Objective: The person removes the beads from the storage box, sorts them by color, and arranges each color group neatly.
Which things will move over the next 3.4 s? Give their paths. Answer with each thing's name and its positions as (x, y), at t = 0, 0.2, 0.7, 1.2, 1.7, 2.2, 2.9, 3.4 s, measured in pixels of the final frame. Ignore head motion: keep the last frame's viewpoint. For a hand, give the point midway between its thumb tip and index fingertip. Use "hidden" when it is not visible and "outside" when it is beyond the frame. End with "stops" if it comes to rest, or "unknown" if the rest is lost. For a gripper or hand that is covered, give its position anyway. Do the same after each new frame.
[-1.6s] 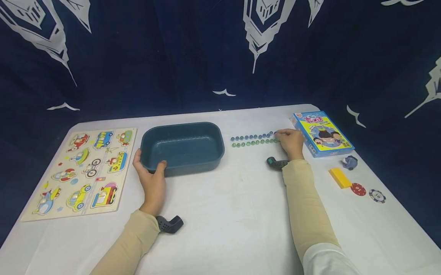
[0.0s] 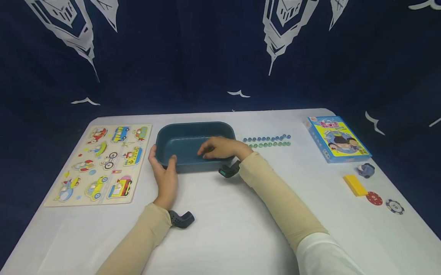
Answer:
blue glass bead: hidden hidden hidden hidden (220, 142) (276, 116) (296, 135) (293, 137)
right hand: (206, 157) (202, 162) (209, 164) (206, 162) (225, 141) (280, 117) (302, 134) (300, 136)

